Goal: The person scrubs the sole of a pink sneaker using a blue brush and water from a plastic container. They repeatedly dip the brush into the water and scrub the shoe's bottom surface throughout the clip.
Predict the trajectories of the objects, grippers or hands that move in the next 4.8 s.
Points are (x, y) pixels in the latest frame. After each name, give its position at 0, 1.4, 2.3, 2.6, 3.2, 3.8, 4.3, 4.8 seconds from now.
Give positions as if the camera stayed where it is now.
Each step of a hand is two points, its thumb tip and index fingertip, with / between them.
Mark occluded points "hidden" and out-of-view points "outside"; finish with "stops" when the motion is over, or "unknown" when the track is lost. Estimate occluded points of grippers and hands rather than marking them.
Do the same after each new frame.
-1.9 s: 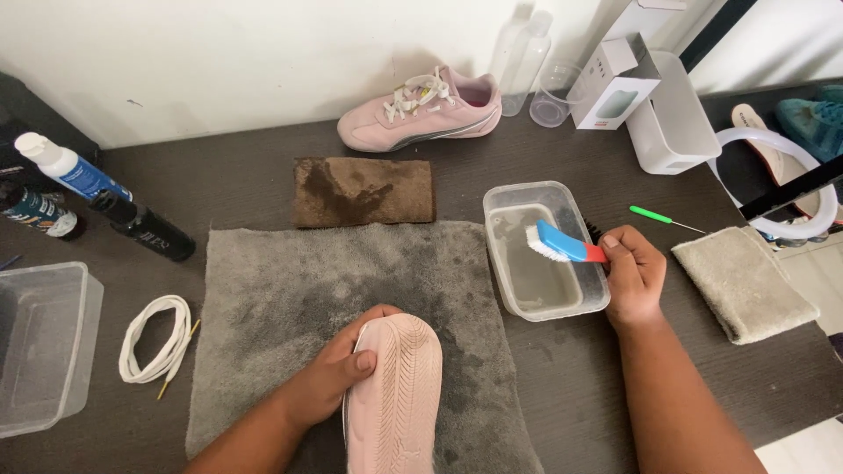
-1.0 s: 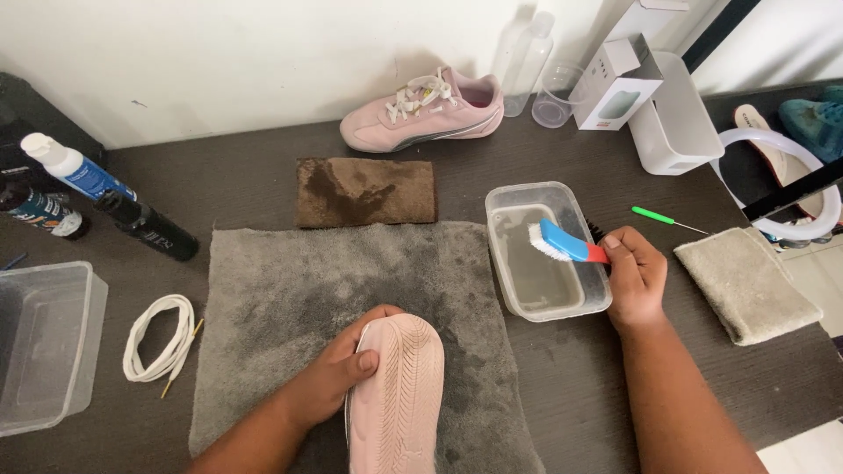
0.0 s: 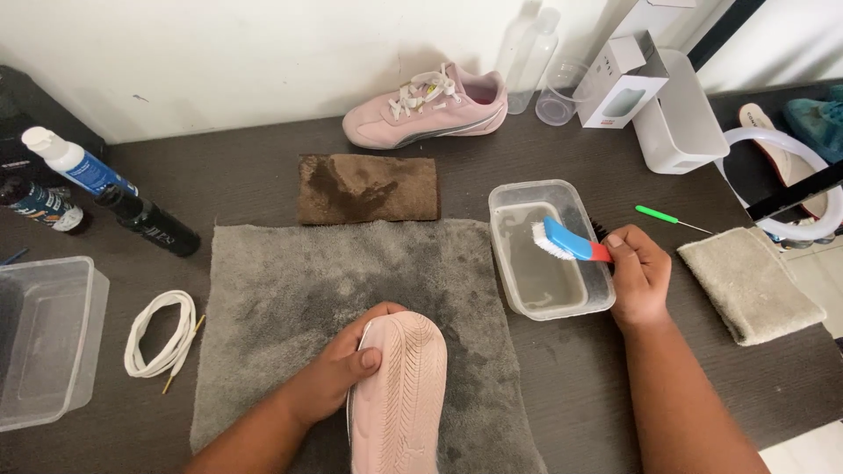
blue and red scrub brush: (577, 245) (583, 248) (589, 243) (593, 243) (594, 243) (584, 244) (597, 247) (597, 250)
right hand: (614, 241)/(610, 261) (621, 244)/(618, 266) (628, 244)/(621, 263) (630, 243)/(617, 259) (632, 244)/(614, 255) (627, 242)/(615, 259) (630, 245)/(613, 258) (636, 247)/(621, 259)

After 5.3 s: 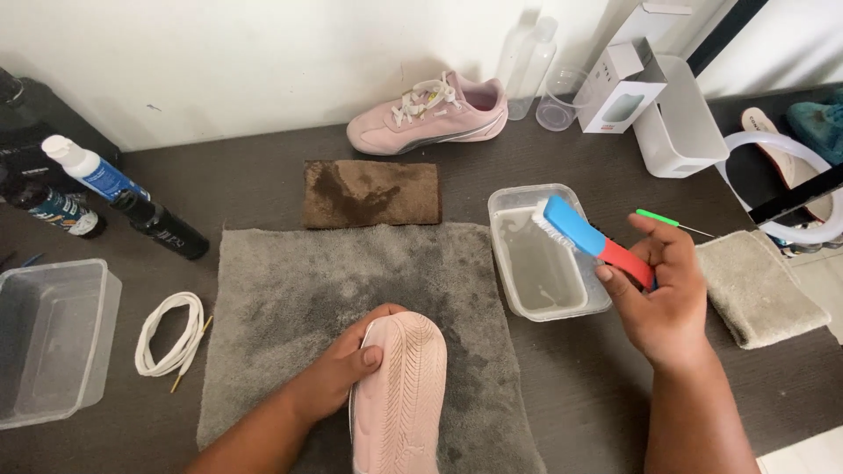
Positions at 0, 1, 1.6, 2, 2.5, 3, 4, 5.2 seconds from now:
pink sneaker without laces: (398, 398) (398, 396) (393, 427) (390, 436) (391, 439) (387, 436) (388, 426) (384, 426)
blue and red scrub brush: (593, 241) (597, 237) (619, 245) (501, 328) (430, 366) (395, 457) (416, 381) (417, 473)
right hand: (601, 268)/(636, 222) (604, 266)/(630, 229) (628, 279)/(628, 240) (531, 345)/(514, 315) (416, 333)/(440, 309) (404, 383)/(427, 384) (417, 337)/(440, 334) (420, 430)/(436, 419)

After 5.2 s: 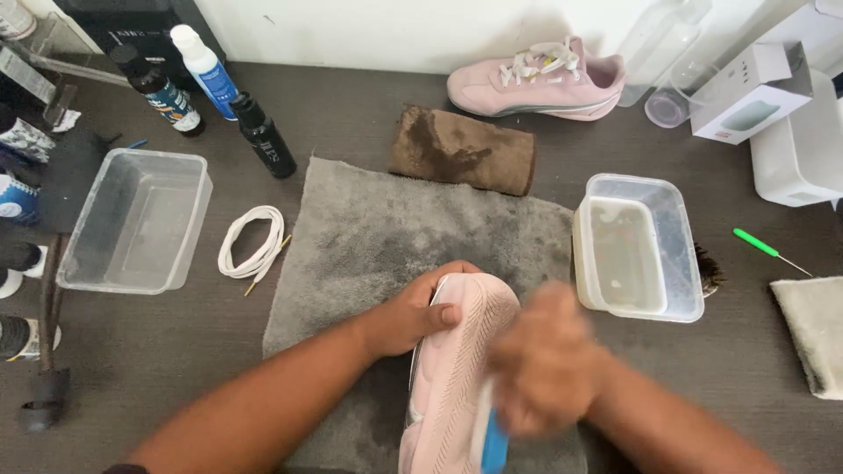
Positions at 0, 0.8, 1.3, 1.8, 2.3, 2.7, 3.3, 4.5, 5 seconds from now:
blue and red scrub brush: (493, 429) (497, 418) (534, 339) (486, 437) (506, 370) (491, 374) (459, 441) (493, 345) (478, 357)
right hand: (504, 391)/(515, 385) (513, 393)/(518, 373) (549, 319)/(566, 307) (504, 400)/(526, 379) (522, 342)/(543, 336) (515, 315)/(538, 323) (455, 371)/(473, 370) (507, 271)/(554, 268) (486, 301)/(510, 316)

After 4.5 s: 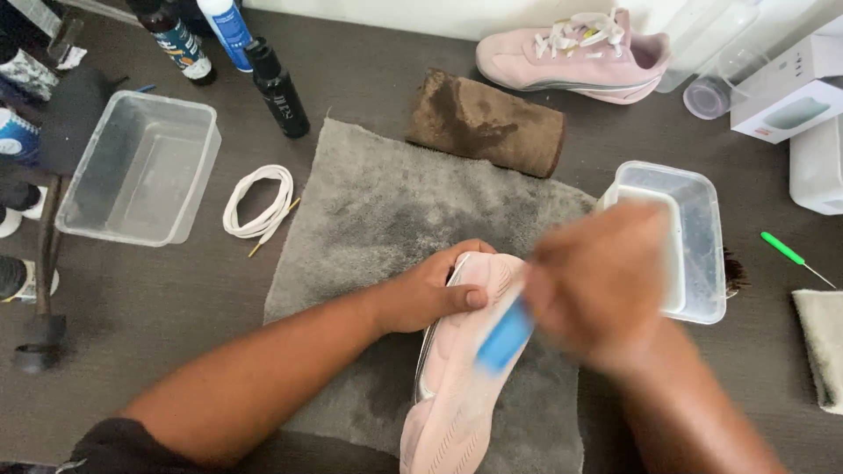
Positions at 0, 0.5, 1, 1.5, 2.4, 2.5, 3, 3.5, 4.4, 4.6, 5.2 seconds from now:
blue and red scrub brush: (508, 330) (494, 341) (467, 406) (524, 308) (520, 336) (494, 392) (551, 309) (501, 402) (530, 366) (522, 388) (559, 306)
left hand: (487, 298)/(496, 274) (486, 296)/(495, 275) (477, 294)/(497, 272) (484, 297)/(496, 276) (479, 300)/(502, 279) (473, 301)/(501, 280) (469, 303)/(502, 280) (465, 301)/(499, 277) (469, 301)/(500, 277) stops
right hand: (531, 254)/(584, 255) (510, 284)/(532, 301) (477, 334)/(494, 335) (545, 256)/(565, 267) (533, 264)/(552, 286) (500, 318)/(528, 322) (563, 260)/(583, 279) (523, 343)/(558, 351) (541, 346)/(564, 333) (533, 344)/(557, 329) (565, 267)/(594, 280)

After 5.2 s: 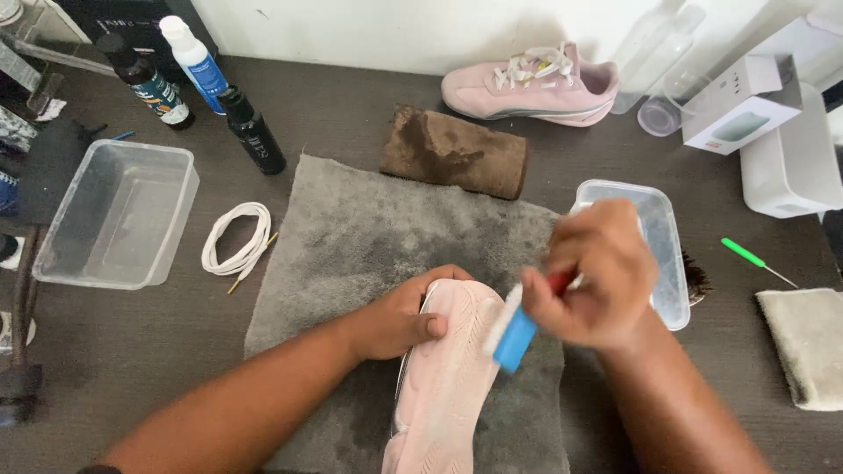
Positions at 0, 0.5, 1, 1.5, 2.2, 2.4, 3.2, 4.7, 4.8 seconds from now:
blue and red scrub brush: (519, 324) (483, 376) (461, 443) (508, 405) (507, 402) (504, 407) (507, 404) (501, 409) (502, 410)
right hand: (521, 286)/(549, 296) (485, 318)/(520, 329) (444, 380)/(484, 370) (496, 354)/(524, 351) (479, 338)/(518, 348) (482, 338)/(520, 348) (478, 321)/(519, 341) stops

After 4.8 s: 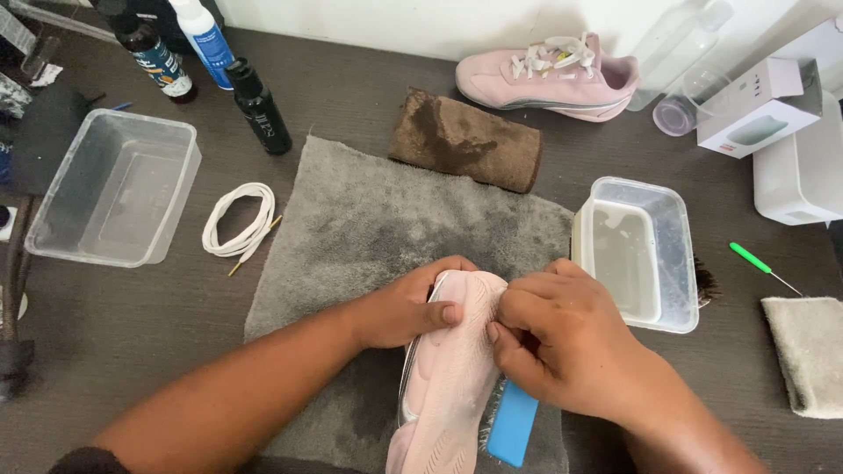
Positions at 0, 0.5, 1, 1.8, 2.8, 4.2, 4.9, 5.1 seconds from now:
blue and red scrub brush: (514, 412) (523, 414) (513, 410) (522, 409) (499, 409) (500, 403) (539, 407) (517, 344)
right hand: (493, 322)/(530, 343) (495, 330)/(532, 347) (490, 320)/(527, 344) (496, 320)/(532, 338) (491, 317)/(519, 337) (500, 320)/(529, 337) (503, 308)/(552, 325) (537, 299)/(561, 315)

